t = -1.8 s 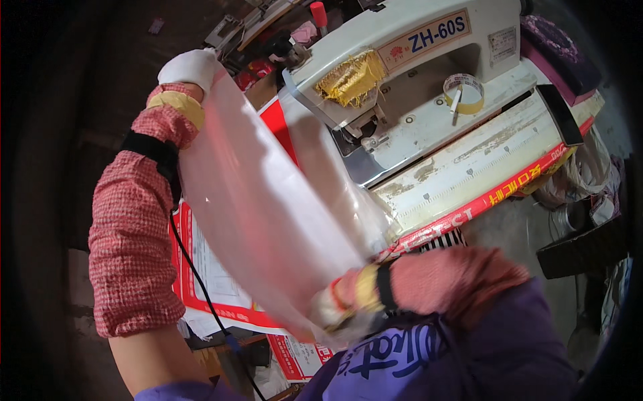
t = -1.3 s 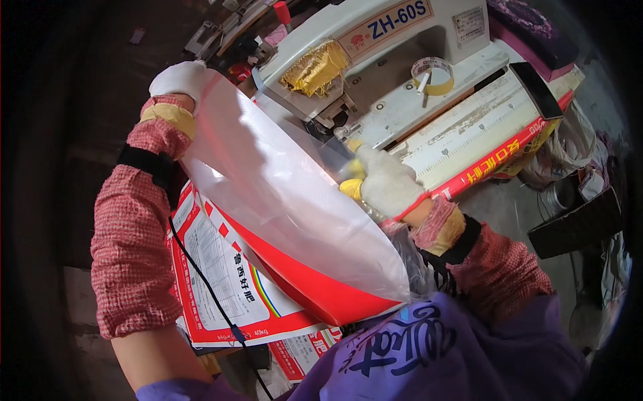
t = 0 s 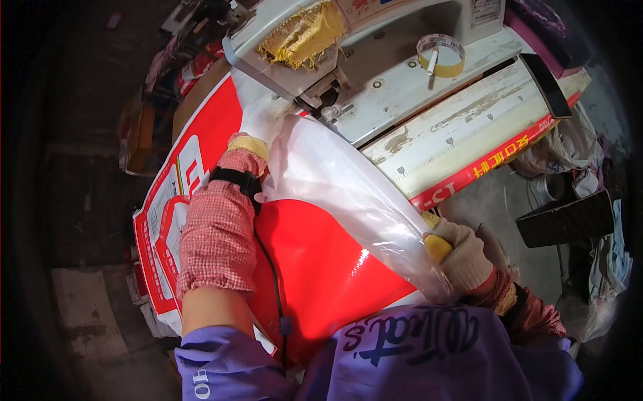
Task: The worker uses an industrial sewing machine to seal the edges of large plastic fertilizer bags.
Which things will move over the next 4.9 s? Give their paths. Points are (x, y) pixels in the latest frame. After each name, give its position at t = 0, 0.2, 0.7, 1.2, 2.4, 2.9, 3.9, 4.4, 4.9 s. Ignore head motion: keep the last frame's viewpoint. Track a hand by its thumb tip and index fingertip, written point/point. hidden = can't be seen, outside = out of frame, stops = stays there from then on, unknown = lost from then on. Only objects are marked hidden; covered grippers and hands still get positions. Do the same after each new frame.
red and white LUXI fertilizer bag: (306, 261) (306, 257) (303, 233) (290, 216) (247, 197) (256, 207) (227, 154) (217, 163) (226, 159)
left hand: (277, 109)/(281, 106) (287, 115)/(290, 112) (260, 84)/(258, 76) (282, 127)/(278, 121) (369, 348)/(369, 346) (378, 325)/(380, 317) (303, 309)/(279, 288) (337, 302)/(328, 293) (371, 281)/(392, 261)
right hand: (419, 246)/(416, 229) (416, 270)/(422, 245) (395, 224)/(390, 194) (333, 145)/(332, 136) (350, 251)/(344, 251) (338, 173)/(355, 152) (318, 162)/(322, 161) (315, 173)/(317, 171) (310, 167)/(317, 166)

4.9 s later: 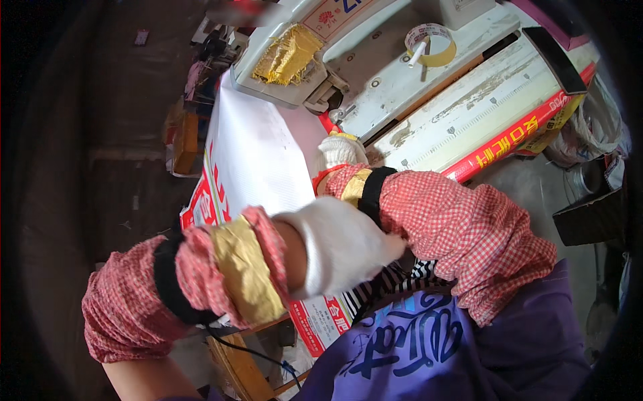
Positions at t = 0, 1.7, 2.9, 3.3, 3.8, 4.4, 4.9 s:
red and white LUXI fertilizer bag: (256, 160) (245, 237) (311, 325) (336, 318) (347, 316) stops
left hand: (357, 263)/(381, 247) (199, 300)/(189, 298) (393, 359)/(399, 358) (390, 350)/(392, 350) (374, 339)/(376, 340) (358, 346)/(360, 349) (307, 218)/(298, 211)
right hand: (328, 164)/(335, 163) (280, 323)/(281, 315) (327, 263)/(329, 261) (337, 244)/(342, 247) (341, 246)/(346, 246) (351, 278)/(352, 271) (343, 151)/(342, 159)

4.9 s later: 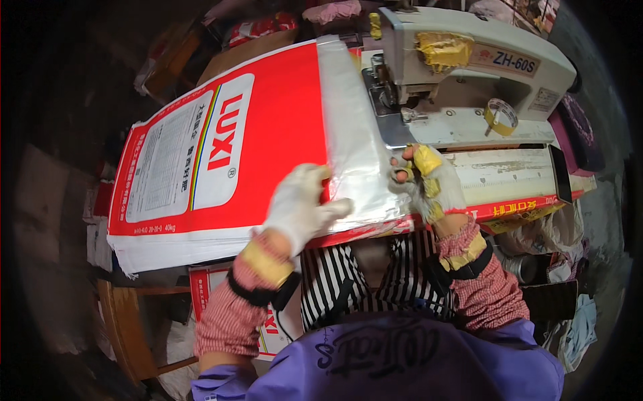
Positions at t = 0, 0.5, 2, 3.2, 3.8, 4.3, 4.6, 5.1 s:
red and white LUXI fertilizer bag: (226, 145) (225, 142) (235, 236) (266, 172) (252, 181) (300, 260) (306, 261) (306, 243)
left hand: (325, 191)/(315, 179) (323, 144)/(318, 150) (322, 80)/(332, 73) outside outside (350, 90)/(355, 89) (364, 98)/(375, 96) (355, 81)/(356, 79)
right hand: (415, 146)/(404, 153) (342, 144)/(349, 143) (278, 170)/(278, 145) (417, 169)/(422, 151) (353, 178)/(352, 173) (443, 260)/(435, 251) (449, 266)/(445, 241) (432, 252)/(427, 230)

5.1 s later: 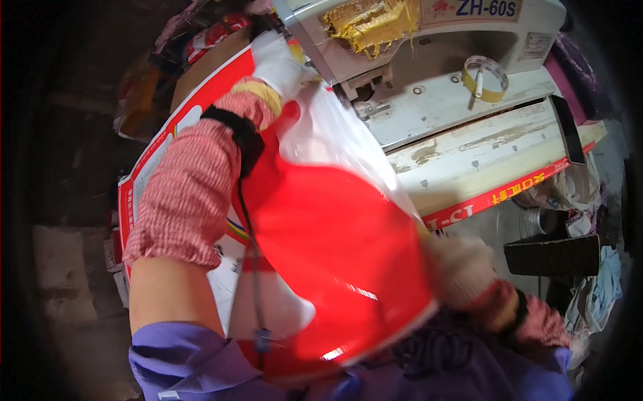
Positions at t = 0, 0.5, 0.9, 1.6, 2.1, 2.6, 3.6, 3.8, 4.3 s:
red and white LUXI fertilizer bag: (311, 246) (281, 169) (273, 118) (263, 155) (248, 152) (266, 174) (255, 133) (230, 198) (261, 155)
left hand: (301, 79)/(303, 75) (258, 64)/(263, 53) (356, 203)/(393, 182) (260, 236)/(229, 220) (201, 283)/(182, 261) (375, 341)/(368, 329) (309, 266)/(287, 243) (305, 329)/(294, 305) (364, 323)/(345, 312)
right hand: (425, 259)/(416, 234) (348, 126)/(349, 122) (338, 130)/(333, 121) (336, 141)/(339, 134) (331, 132)/(337, 128) (355, 260)/(342, 247) (337, 150)/(344, 146) (332, 161)/(339, 159) (325, 172)/(325, 165)

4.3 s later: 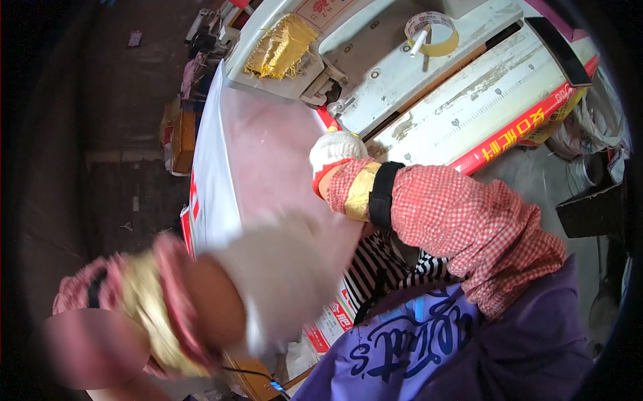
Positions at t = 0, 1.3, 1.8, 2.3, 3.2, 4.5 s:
red and white LUXI fertilizer bag: (256, 170) (213, 145) (220, 179) (251, 212) (317, 323) (339, 310)
left hand: (324, 283)/(315, 276) (302, 126)/(299, 119) (170, 268)/(154, 260) (268, 301)/(276, 289) (401, 364)/(400, 361) (285, 286)/(284, 283)
right hand: (330, 169)/(330, 163) (305, 149)/(313, 130) (257, 245)/(251, 233) (304, 124)/(292, 149) (342, 277)/(337, 269) (344, 141)/(344, 148)

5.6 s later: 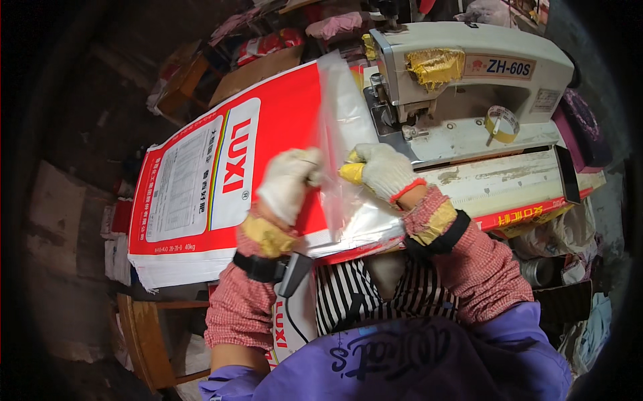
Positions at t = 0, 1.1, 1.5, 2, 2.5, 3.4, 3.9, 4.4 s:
red and white LUXI fertilizer bag: (241, 160) (261, 245) (262, 236) (288, 164) (301, 198) (347, 246) (345, 245) (349, 196)
left hand: (320, 153)/(322, 159) (322, 101)/(326, 77) (321, 72)/(310, 72) outside outside (345, 107)/(353, 102) (354, 122)/(356, 119) (333, 51)/(331, 47)
right hand: (346, 173)/(352, 167) (276, 166)/(284, 157) (273, 191)/(266, 175) (321, 302)/(310, 303) (410, 187)/(421, 150) (447, 269)/(438, 265) (445, 276)/(444, 258) (419, 226)/(413, 212)

